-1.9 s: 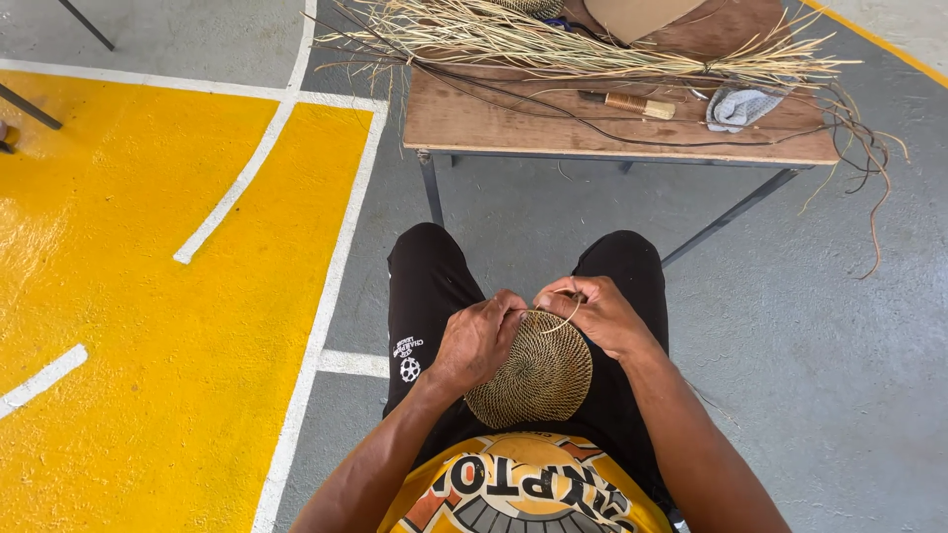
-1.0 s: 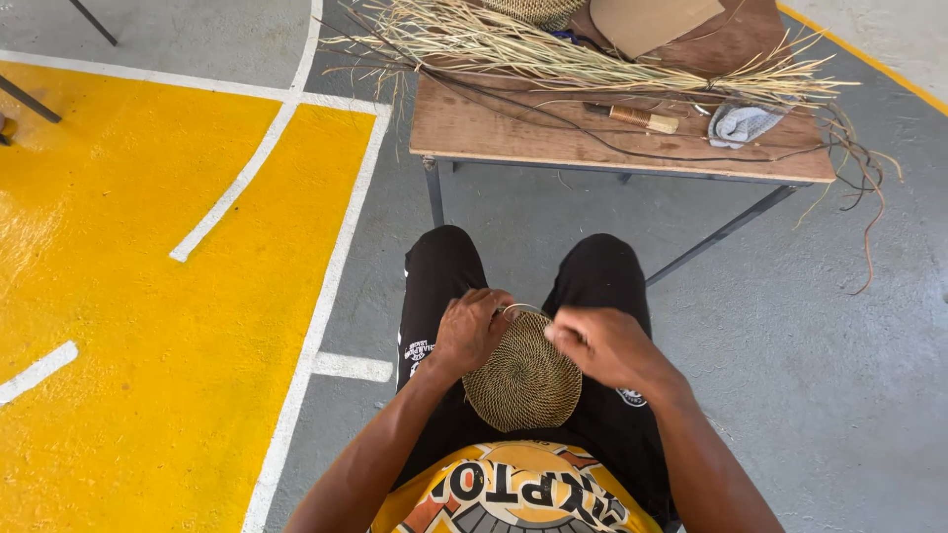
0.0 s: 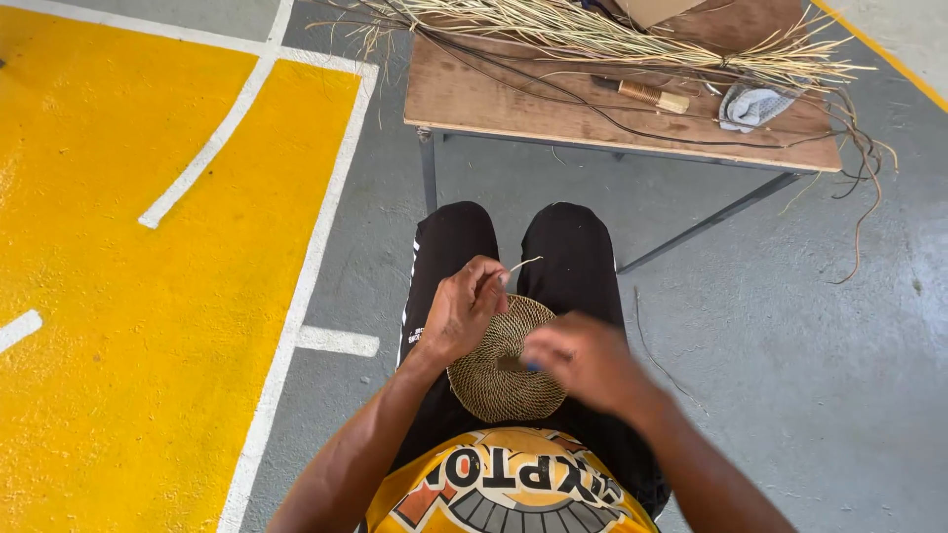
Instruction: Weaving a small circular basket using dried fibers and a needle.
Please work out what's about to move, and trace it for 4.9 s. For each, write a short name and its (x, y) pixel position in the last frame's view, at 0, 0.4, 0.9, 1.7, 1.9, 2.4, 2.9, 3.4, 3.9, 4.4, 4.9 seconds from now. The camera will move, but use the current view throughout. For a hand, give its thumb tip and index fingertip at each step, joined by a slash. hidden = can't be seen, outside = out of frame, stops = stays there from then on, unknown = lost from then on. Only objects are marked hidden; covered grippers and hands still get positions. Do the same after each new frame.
awl needle with blue handle: (523, 364) (535, 394) stops
knife with wooden handle: (641, 93) (618, 87) (636, 59) (550, 278) (554, 276) (552, 280) (550, 285) (566, 299) (575, 277) (564, 274) (597, 279)
single dried fiber strand: (518, 266) (534, 281) (527, 268) (528, 277) (530, 281) (530, 283) (527, 284) (542, 297) (542, 280) (536, 286) (531, 282)
left hand: (502, 272)/(503, 281) (516, 287)/(520, 297) (509, 273)/(517, 288) (518, 287)/(510, 284) (522, 292)/(512, 287) (517, 295)/(511, 288) (514, 290)/(512, 291) (530, 300)/(529, 305) (522, 286)/(521, 299) (516, 287)/(521, 305) (512, 288)/(514, 307)
right hand: (529, 357)/(526, 341) (638, 81)/(629, 83) (646, 70)/(642, 44) (549, 282)/(546, 267) (552, 282)/(547, 270) (551, 286)/(542, 273) (547, 293)/(542, 266) (556, 288)/(551, 292) (576, 278)/(571, 249) (560, 283)/(557, 257) (594, 289)/(581, 277)

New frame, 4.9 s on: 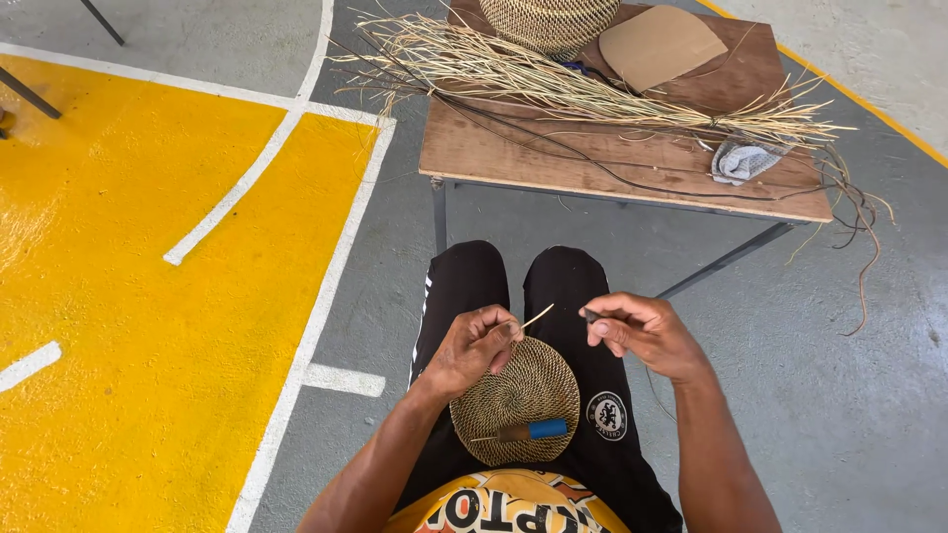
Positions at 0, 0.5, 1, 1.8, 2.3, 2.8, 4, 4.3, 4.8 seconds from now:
awl needle with blue handle: (533, 431) (533, 431) (533, 431) (533, 431) (586, 388) (570, 357) (614, 311) (589, 318) (593, 319)
knife with wooden handle: (595, 317) (570, 355) (639, 164) (625, 154) stops
single dried fiber strand: (533, 318) (537, 328) (536, 344) (535, 368) (478, 412) (505, 453) (564, 314) (548, 326) (555, 324)
left hand: (515, 323)/(517, 342) (526, 330)/(524, 335) (511, 319)/(516, 313) (502, 329)/(500, 324) (501, 328)/(501, 326) (510, 343)/(504, 323) (517, 336)/(510, 333) stops
right hand: (594, 326)/(582, 315) (551, 327)/(544, 330) (640, 161)/(640, 158) (545, 383)/(537, 363) (565, 397)/(571, 384) (537, 353)/(543, 352) (590, 283)/(595, 274) (551, 310)/(550, 296) (559, 304)/(557, 302)

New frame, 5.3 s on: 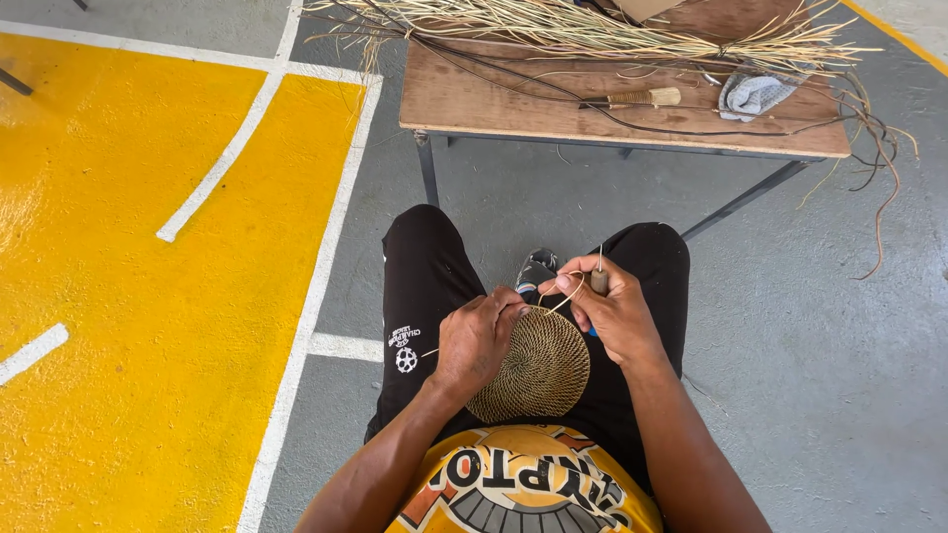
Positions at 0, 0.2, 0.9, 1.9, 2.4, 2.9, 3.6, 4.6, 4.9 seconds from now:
awl needle with blue handle: (598, 284) (593, 290) (583, 296) (592, 310) (583, 325) (561, 349) (539, 372) (576, 296) (577, 290)
single dried fiber strand: (570, 293) (567, 297) (562, 297) (555, 290) (549, 288) (554, 288) (540, 293) (537, 305) (544, 304)
right hand: (562, 278)/(558, 277) (562, 283)/(553, 291) (550, 304)/(546, 303) (554, 308)/(547, 307) (548, 313)/(554, 315) (542, 328)/(550, 321) (527, 356)/(525, 351) (552, 284)/(548, 266) (546, 284)/(540, 273)

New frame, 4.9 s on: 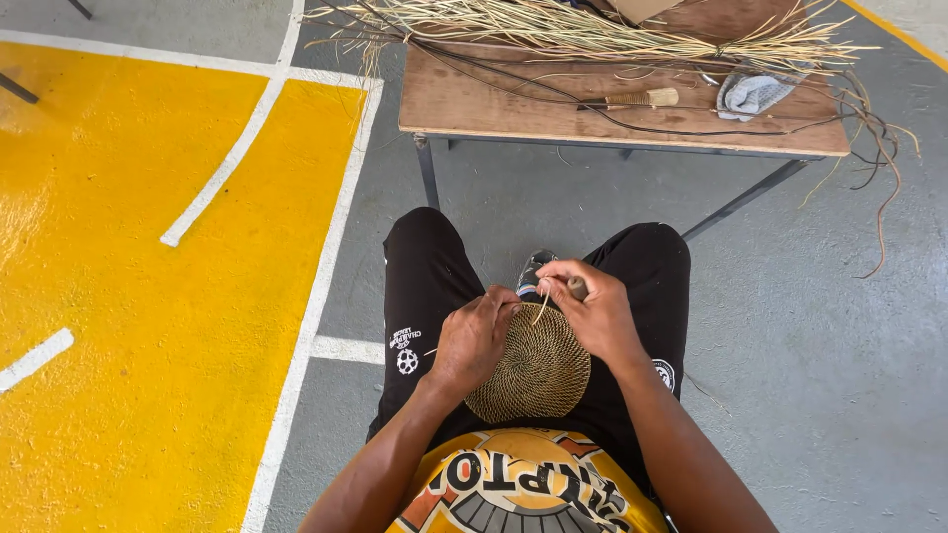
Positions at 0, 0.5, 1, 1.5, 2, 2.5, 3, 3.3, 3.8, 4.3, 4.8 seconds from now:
awl needle with blue handle: (576, 289) (581, 286) (577, 292) (580, 294) (580, 293) (572, 291) (540, 323) (533, 330) (533, 324) (535, 342) (528, 397)
single dried fiber strand: (544, 303) (558, 304) (564, 301) (564, 301) (561, 300) (556, 299) (551, 274) (549, 275) (549, 273) (541, 288) (519, 327)
right hand: (545, 283)/(539, 272) (545, 288)/(543, 283) (545, 298)/(540, 301) (545, 300)/(541, 303) (546, 300)/(543, 304) (538, 298)/(536, 299) (530, 311)/(530, 295) (533, 317)/(530, 299) (537, 321)/(530, 296) (528, 328)/(525, 317) (514, 382)/(511, 369)

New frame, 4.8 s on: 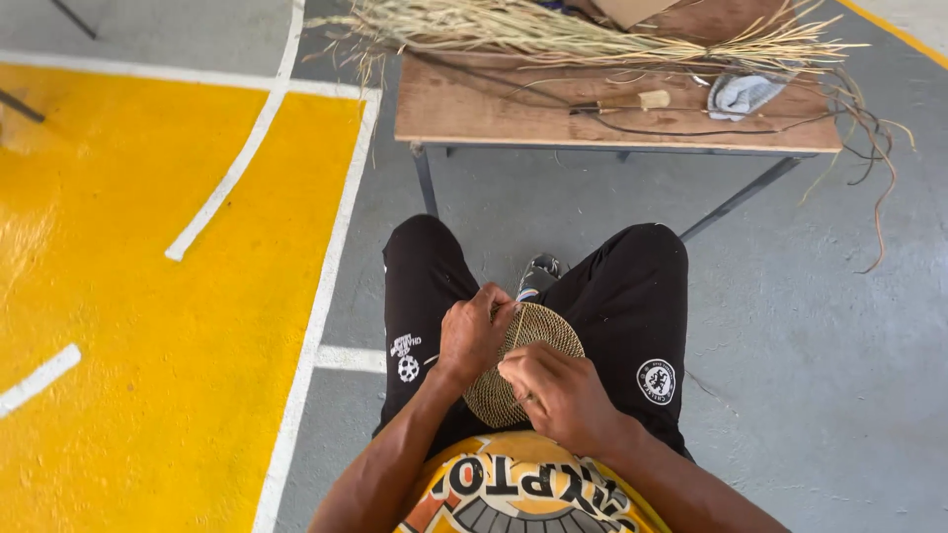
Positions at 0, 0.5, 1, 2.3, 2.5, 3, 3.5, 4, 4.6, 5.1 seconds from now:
awl needle with blue handle: (526, 398) (568, 296) (573, 290) (580, 293) (581, 294) (579, 289) (576, 295) (538, 346) (526, 360) (517, 393)
single dried fiber strand: (517, 329) (536, 302) (553, 303) (567, 305) (568, 305) (568, 303) (563, 304) (533, 288) (527, 293) (507, 331)
right hand: (513, 383)/(509, 371) (543, 284)/(541, 271) (542, 286)/(543, 281) (543, 299)/(543, 303) (547, 295)/(545, 297) (543, 303)/(544, 307) (539, 303)/(543, 309) (524, 337)/(527, 328) (522, 353)/(525, 345) (512, 369)/(504, 365)

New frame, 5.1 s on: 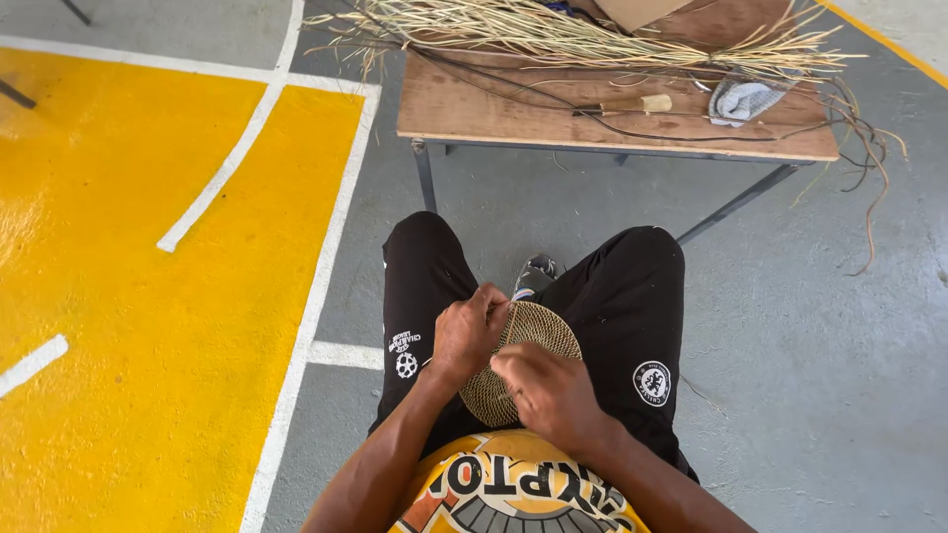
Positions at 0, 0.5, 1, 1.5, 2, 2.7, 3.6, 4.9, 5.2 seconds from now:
small round woven basket base: (520, 364) (527, 366) (527, 366) (528, 369) (534, 369) stops
awl needle with blue handle: (517, 391) (568, 299) (569, 291) (569, 296) (573, 291) (575, 295) (600, 307) (587, 301) (582, 302)
single dried fiber strand: (508, 329) (528, 310) (543, 302) (544, 308) (561, 300) (566, 299) (586, 301) (574, 310) (568, 310)
left hand: (505, 304)/(500, 306) (504, 307)/(507, 300) (510, 309)/(517, 300) (511, 311)/(513, 301) (519, 312)/(521, 304) (522, 312)/(522, 305) (525, 316)/(524, 309) stops
right hand: (513, 367)/(504, 363) (545, 288)/(543, 271) (541, 288)/(537, 278) (537, 297)/(533, 295) (540, 298)/(537, 302) (544, 300)/(539, 301) (565, 291)/(560, 292) (551, 307)/(547, 309) (549, 309)/(545, 311)

